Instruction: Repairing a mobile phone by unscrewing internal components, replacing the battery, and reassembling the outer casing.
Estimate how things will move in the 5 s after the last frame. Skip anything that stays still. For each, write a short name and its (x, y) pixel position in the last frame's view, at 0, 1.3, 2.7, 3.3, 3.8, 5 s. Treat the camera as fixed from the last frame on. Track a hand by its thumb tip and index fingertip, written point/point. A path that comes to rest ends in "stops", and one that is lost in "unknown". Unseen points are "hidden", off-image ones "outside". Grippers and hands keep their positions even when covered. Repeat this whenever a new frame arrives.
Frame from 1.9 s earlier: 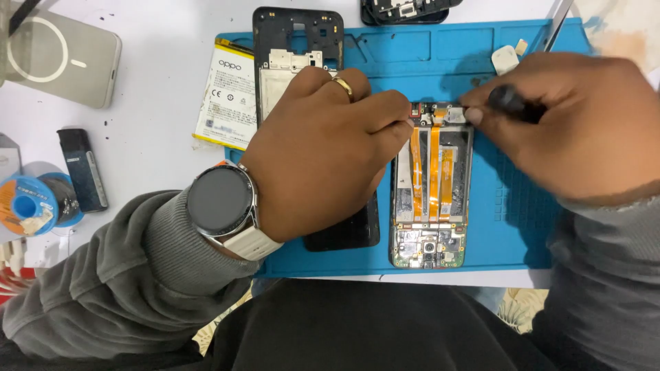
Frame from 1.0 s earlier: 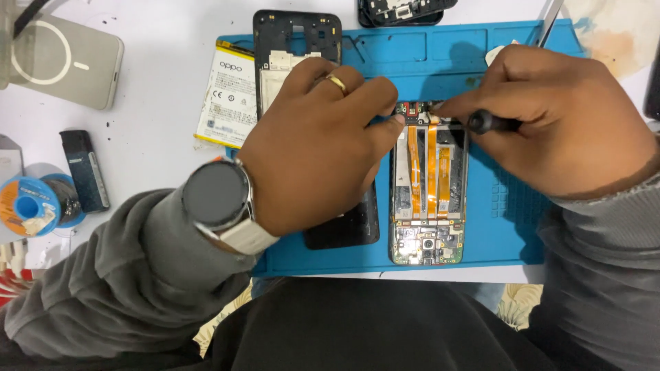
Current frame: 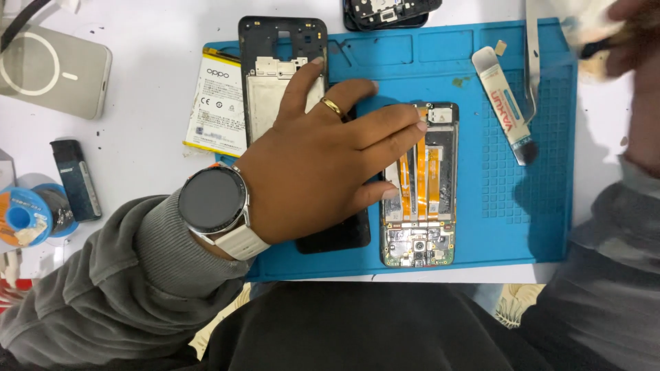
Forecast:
black and yellow precision screwdriver: (615, 41) (528, 56) (525, 54) (524, 54) (525, 54) (504, 68)
right hand: outside/(627, 12) (559, 18)/(522, 38) (550, 12)/(517, 32) (550, 14)/(517, 32) (552, 18)/(517, 34) (528, 29)/(513, 16)

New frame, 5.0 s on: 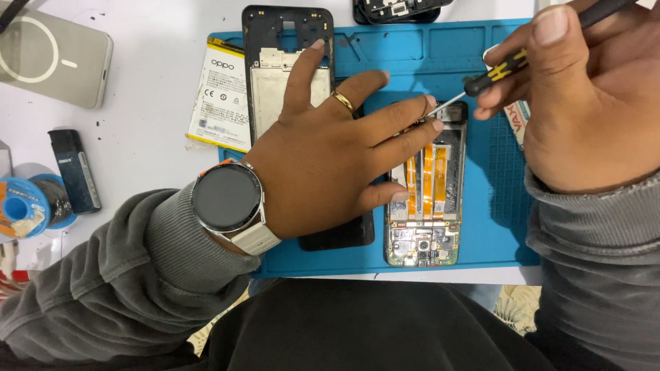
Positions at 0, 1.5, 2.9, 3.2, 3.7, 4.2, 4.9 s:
black and yellow precision screwdriver: (519, 62) (518, 64) (514, 67) (519, 66) (536, 89) (531, 81) (534, 79)
left hand: (396, 192)/(436, 125) (389, 193)/(420, 103) (388, 187)/(415, 103) (390, 183)/(420, 101) (396, 161)/(420, 111) (392, 166)/(421, 111) (389, 161)/(422, 110)
right hand: (547, 21)/(530, 8) (494, 45)/(538, 4) (484, 55)/outside (494, 48)/(544, 0) (564, 44)/(511, 63) (503, 65)/(485, 64) (510, 66)/(560, 2)

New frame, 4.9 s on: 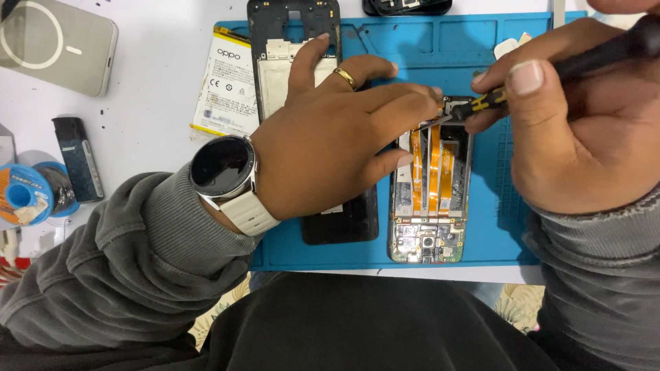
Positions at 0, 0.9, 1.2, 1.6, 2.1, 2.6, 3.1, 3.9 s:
black and yellow precision screwdriver: (552, 74) (539, 99) (537, 106) (533, 124) (533, 125) (578, 104) (571, 53) (557, 51)
left hand: (397, 156)/(432, 106) (406, 149)/(415, 140) (408, 147)/(413, 144) (405, 148)/(412, 143) (412, 150)/(415, 141) (407, 158)/(420, 134) (401, 167)/(433, 117) (402, 171)/(434, 118)
right hand: (528, 60)/outside (554, 64)/(508, 79) (554, 71)/(504, 86) (539, 122)/(498, 101) (548, 120)/(503, 99) (609, 159)/(563, 78) (616, 8)/(551, 42) (590, 16)/(559, 18)

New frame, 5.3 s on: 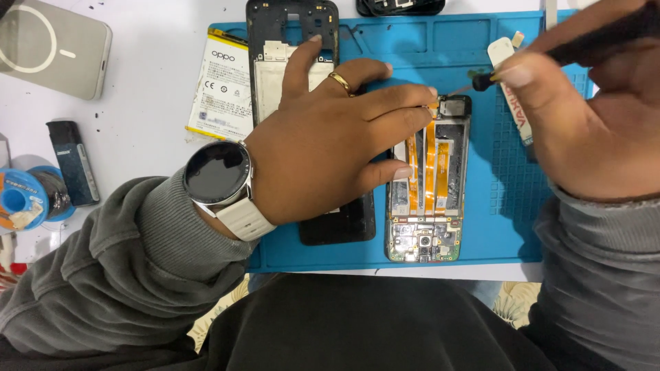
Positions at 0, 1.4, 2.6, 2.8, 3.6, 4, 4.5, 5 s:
black and yellow precision screwdriver: (552, 54) (533, 53) (535, 55) (534, 66) (532, 47) (526, 59) (521, 53) (529, 95)
left hand: (399, 169)/(429, 116) (400, 167)/(432, 113) (404, 136)/(398, 120) (404, 135)/(393, 124) (400, 165)/(427, 101) (402, 157)/(427, 103) (408, 132)/(425, 98) (402, 128)/(432, 87)
right hand: (506, 55)/(527, 38) (503, 61)/outside (503, 61)/outside (486, 67)/outside (519, 60)/outside (490, 68)/outside (503, 56)/(538, 13) (526, 67)/(500, 76)

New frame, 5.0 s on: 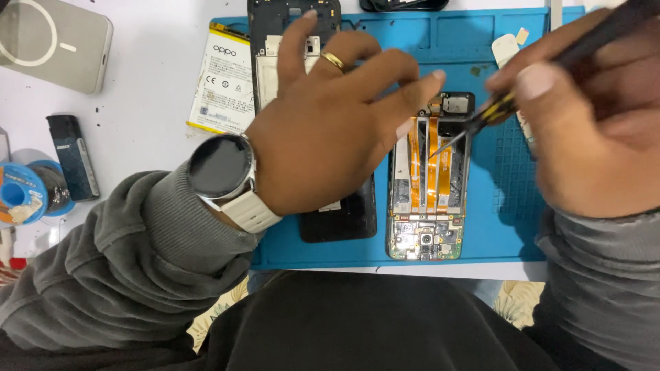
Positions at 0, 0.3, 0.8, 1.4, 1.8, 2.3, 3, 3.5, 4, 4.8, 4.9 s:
black and yellow precision screwdriver: (531, 88) (488, 95) (494, 93) (549, 73) (547, 73) (546, 72) (550, 71) (539, 44) (530, 43) stops
left hand: (402, 122)/(433, 80) (394, 87)/(414, 65) (395, 96)/(408, 70) (409, 140)/(408, 131) (409, 137)/(412, 129) (411, 130)/(409, 134) (412, 140)/(413, 111) (403, 137)/(401, 98) (401, 139)/(401, 102) stops
right hand: (528, 59)/(502, 68) (470, 92)/(518, 17) (475, 85)/(532, 13) (584, 38)/(538, 47) (581, 42)/(538, 46) (580, 43)/(533, 48) (587, 42)/(544, 42) (558, 20)/(532, 31) (543, 17)/(525, 25) (544, 15)/(521, 29) (540, 17)/(521, 29)

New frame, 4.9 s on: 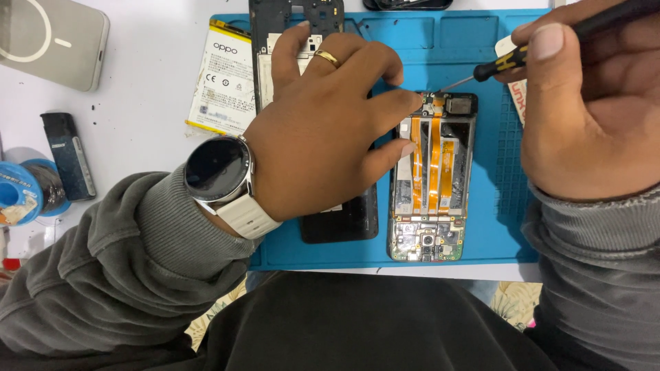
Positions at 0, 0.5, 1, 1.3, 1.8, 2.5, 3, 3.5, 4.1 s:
black and yellow precision screwdriver: (533, 49) (526, 68) (532, 56) (524, 61) (545, 46) (530, 57) (575, 34) (581, 50) (566, 69)
black phone mid-frame with silver plate: (297, 80) (297, 80) (297, 80) (297, 80) (297, 80) (297, 80) (297, 80) (302, 96) (305, 74)
left hand: (403, 146)/(404, 107) (404, 145)/(408, 104) (404, 146)/(409, 105) (400, 132)/(399, 103) (382, 119)/(385, 119) (384, 116)/(375, 127) (351, 36)/(353, 4) (308, 46)/outside outside
right hand: (547, 24)/(526, 35) (491, 82)/outside (500, 69)/outside (499, 81)/outside (511, 76)/outside (502, 76)/outside (540, 32)/(557, 28) (593, 14)/(594, 44) (566, 51)/outside

